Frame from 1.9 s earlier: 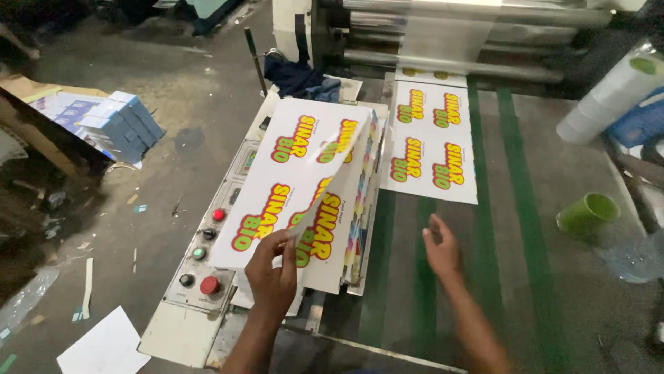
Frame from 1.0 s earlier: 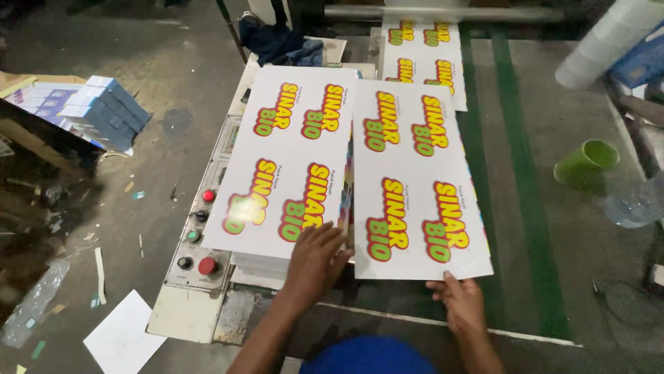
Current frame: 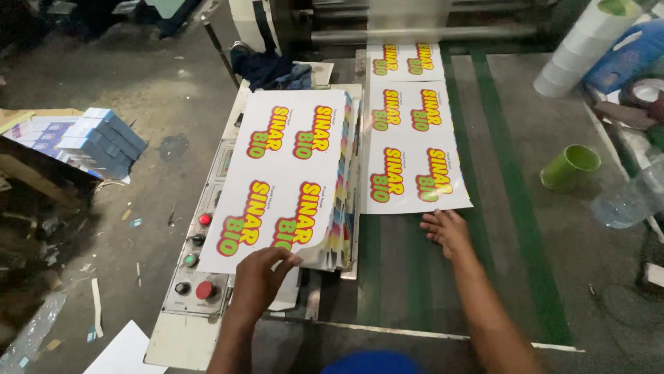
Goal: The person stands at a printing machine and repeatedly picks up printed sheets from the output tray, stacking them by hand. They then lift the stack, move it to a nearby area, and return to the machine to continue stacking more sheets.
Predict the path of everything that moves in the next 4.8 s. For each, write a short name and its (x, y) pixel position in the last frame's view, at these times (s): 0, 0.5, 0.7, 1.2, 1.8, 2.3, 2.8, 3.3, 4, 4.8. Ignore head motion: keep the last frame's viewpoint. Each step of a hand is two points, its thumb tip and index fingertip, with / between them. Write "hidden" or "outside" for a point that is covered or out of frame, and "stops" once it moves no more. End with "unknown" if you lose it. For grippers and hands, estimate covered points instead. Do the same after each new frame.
printed SINAR BIO sheet: (414, 142) (399, 113) (399, 113) (399, 113) (399, 113) (399, 113) (399, 113) hidden hidden hidden
printed SINAR BIO sheet: (282, 175) (288, 182) (315, 186) (395, 201) (420, 198) (413, 164) (410, 136) stops
printed SINAR BIO sheet: hidden hidden (239, 194) (239, 194) (286, 170) (282, 175) (305, 192) (360, 228) (417, 224) (412, 168)
printed SINAR BIO sheet: hidden hidden hidden hidden hidden hidden (234, 229) (234, 229) (287, 179) (288, 172)
left hand: (296, 260)/(288, 259) (345, 263)/(344, 255) (387, 291)/(380, 277) (311, 280)/(302, 250) (298, 268)/(290, 269) (289, 268)/(289, 263) (350, 285)/(350, 271) (347, 288)/(346, 270) (305, 259)/(300, 258) (299, 267)/(297, 263)
right hand: (437, 211)/(433, 209) (391, 267)/(382, 255) (396, 266)/(380, 259) (467, 280)/(463, 276) (479, 280)/(475, 275) (459, 233)/(456, 230) (396, 287)/(387, 271) (445, 299)/(439, 296) (492, 324)/(490, 319) (459, 232)/(456, 230)

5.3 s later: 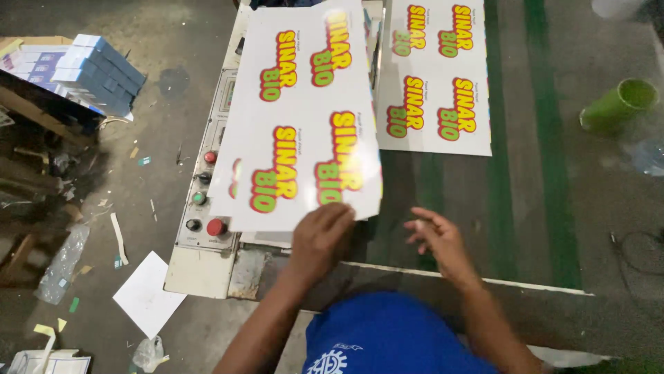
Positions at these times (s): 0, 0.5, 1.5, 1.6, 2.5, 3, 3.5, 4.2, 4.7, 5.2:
printed SINAR BIO sheet: (306, 114) (355, 150) (464, 152) (466, 150) (495, 77) (448, 78) (442, 17) outside stops
printed SINAR BIO sheet: (221, 187) (221, 187) (294, 114) (293, 115) (293, 103) (286, 100) (294, 90) (272, 52) (380, 84) (427, 80)
printed SINAR BIO sheet: hidden hidden hidden hidden hidden hidden hidden hidden (266, 108) (279, 98)
left hand: (350, 230)/(351, 212) (362, 236)/(361, 218) (309, 223)/(307, 216) (308, 221)/(306, 216) (303, 206)/(297, 209) (303, 213)/(301, 210) (300, 215)/(297, 208) (348, 191)/(345, 174) (347, 210)/(343, 194) (299, 213)/(301, 205)
right hand: (419, 225)/(414, 211) (449, 240)/(443, 238) (515, 255)/(511, 255) (511, 255)/(508, 254) (561, 174)/(557, 171) (495, 160)/(492, 157) (483, 86)/(479, 81) (392, 192)/(384, 182) (466, 184)/(467, 173) (484, 164)/(484, 158)

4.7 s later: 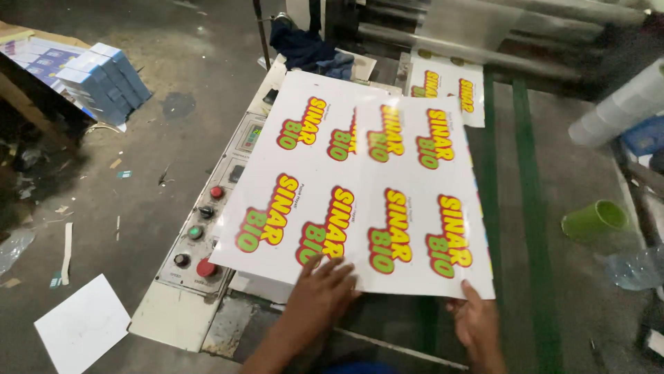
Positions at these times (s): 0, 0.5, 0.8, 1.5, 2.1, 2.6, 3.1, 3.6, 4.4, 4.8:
printed SINAR BIO sheet: (417, 189) (450, 187) (452, 154) (481, 111) (481, 111) (481, 111) (481, 111) (481, 111) hidden hidden
printed SINAR BIO sheet: (296, 177) (314, 172) (320, 172) (337, 179) (429, 202) (443, 212) (452, 181) (493, 180) stops
printed SINAR BIO sheet: hidden hidden hidden hidden (310, 184) (315, 186) (315, 195) (354, 225) (470, 292) (477, 289)
printed SINAR BIO sheet: hidden hidden hidden hidden hidden hidden hidden (253, 213) (317, 200) (316, 204)
left hand: (354, 294)/(353, 277) (303, 287)/(307, 278) (309, 299)/(302, 289) (321, 263)/(325, 252) (359, 303)/(354, 278) (303, 294)/(307, 282) (294, 291)/(294, 280) (390, 328)/(386, 300) (304, 308)/(310, 293) (308, 304)/(309, 295)
right hand: (464, 283)/(464, 271) (477, 263)/(477, 257) (468, 219)/(469, 212) (427, 273)/(422, 261) (456, 295)/(457, 282) (462, 293)/(461, 283) (466, 260)/(461, 255) (400, 319)/(391, 302) outside/(483, 369) (467, 337)/(465, 329)

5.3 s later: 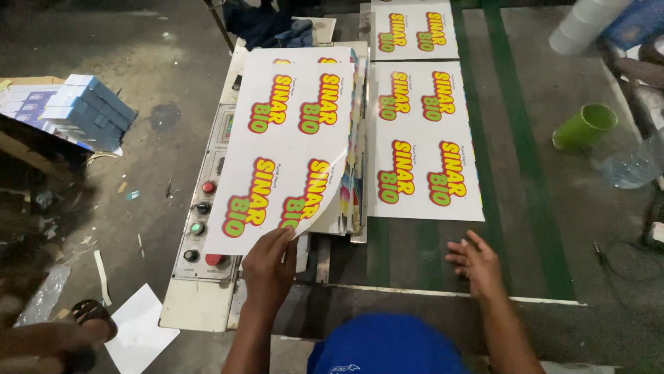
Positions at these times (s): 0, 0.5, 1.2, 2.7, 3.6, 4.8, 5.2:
printed SINAR BIO sheet: (285, 148) (326, 177) (415, 185) (421, 131) (402, 21) stops
printed SINAR BIO sheet: hidden (241, 159) (241, 159) (282, 134) (276, 187) (401, 179) (424, 136)
printed SINAR BIO sheet: hidden hidden hidden hidden (257, 138) (257, 138) (283, 133)
left hand: (293, 240)/(290, 231) (384, 277)/(384, 257) (310, 235)/(305, 226) (287, 209)/(284, 205) (350, 268)/(347, 248) (294, 228)/(294, 228) (300, 227)/(299, 229)
right hand: (465, 242)/(469, 233) (394, 264)/(387, 254) (491, 274)/(486, 275) (469, 201)/(464, 196) (408, 258)/(401, 259) (466, 250)/(463, 250) (454, 204)/(450, 202)

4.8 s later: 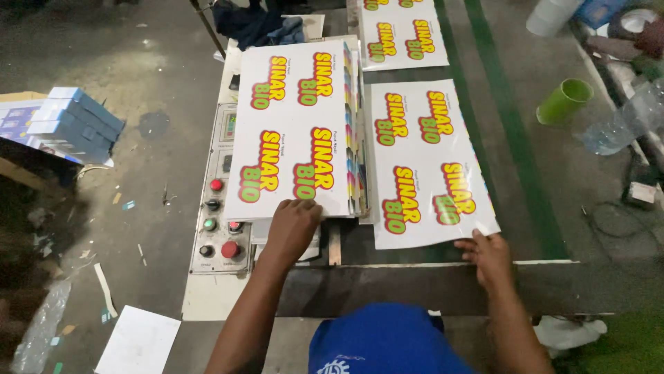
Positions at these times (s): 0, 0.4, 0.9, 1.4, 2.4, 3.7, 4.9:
printed SINAR BIO sheet: (427, 159) (448, 115) (449, 67) (449, 67) (449, 67) hidden hidden
printed SINAR BIO sheet: (288, 125) (293, 127) (295, 124) (319, 148) (429, 173) (409, 46) (409, 46)
left hand: (313, 219)/(313, 219) (319, 217)/(318, 219) (318, 192)/(311, 195) (377, 232)/(378, 222) (328, 219)/(325, 210) (213, 237)/(207, 239) (189, 220)/(189, 227)
right hand: (476, 232)/(474, 232) (462, 188)/(457, 186) (454, 234)/(451, 225) (404, 239)/(394, 230) (484, 248)/(478, 244) (461, 237)/(466, 222) (458, 234)/(462, 222)

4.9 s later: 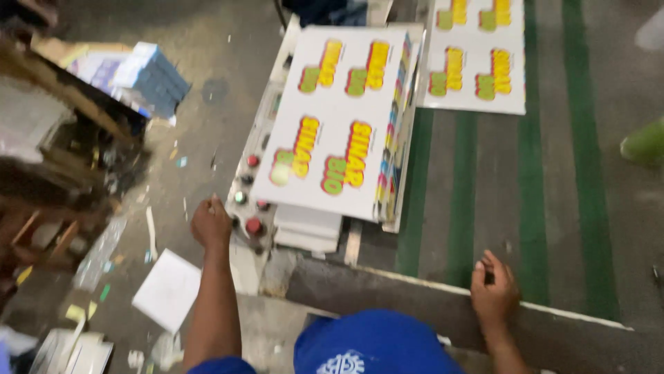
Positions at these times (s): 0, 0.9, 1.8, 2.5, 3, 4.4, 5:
stack of printed sheets: (334, 116) (269, 117) (285, 119) (284, 127) (276, 170) (226, 339) outside
left hand: (215, 198)/(215, 204) (279, 163)/(278, 154) (275, 163)/(276, 152) (268, 162)/(275, 156) (254, 181)/(275, 187) (250, 284)/(268, 277) outside
right hand: (481, 266)/(488, 254) (357, 190)/(377, 184) (364, 183)/(375, 186) (343, 180)/(348, 177) (376, 236)/(367, 235) (327, 364)/(340, 357) outside

